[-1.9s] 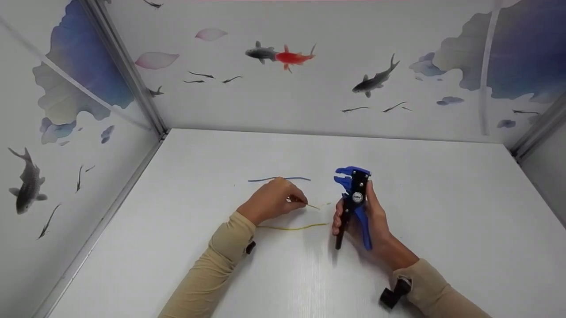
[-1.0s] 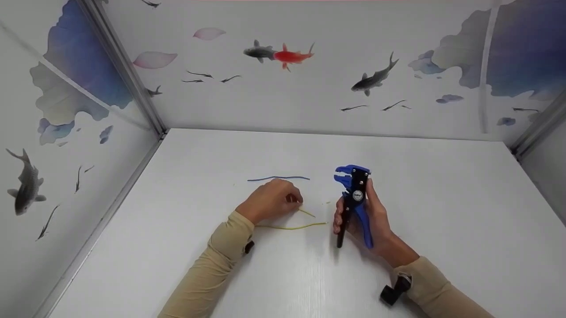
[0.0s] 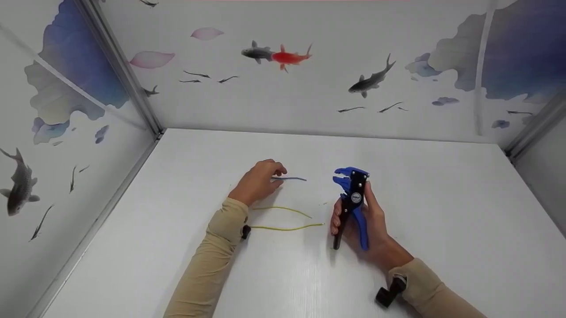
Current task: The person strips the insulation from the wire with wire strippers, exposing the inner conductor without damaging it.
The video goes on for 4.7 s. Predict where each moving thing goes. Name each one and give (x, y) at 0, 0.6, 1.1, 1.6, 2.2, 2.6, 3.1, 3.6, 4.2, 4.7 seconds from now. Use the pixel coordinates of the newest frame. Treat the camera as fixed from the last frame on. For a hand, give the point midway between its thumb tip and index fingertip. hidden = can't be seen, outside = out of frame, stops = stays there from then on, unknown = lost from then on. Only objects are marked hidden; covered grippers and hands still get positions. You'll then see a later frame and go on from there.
blue wire: (277, 178) (278, 180) (279, 184) (287, 179) (293, 177) stops
left hand: (289, 179) (290, 182) (290, 185) (296, 181) (310, 182) (311, 184) (313, 185) stops
right hand: (357, 199) (355, 200) (355, 201) (354, 200) (354, 201) (351, 202) (349, 204) (349, 205) stops

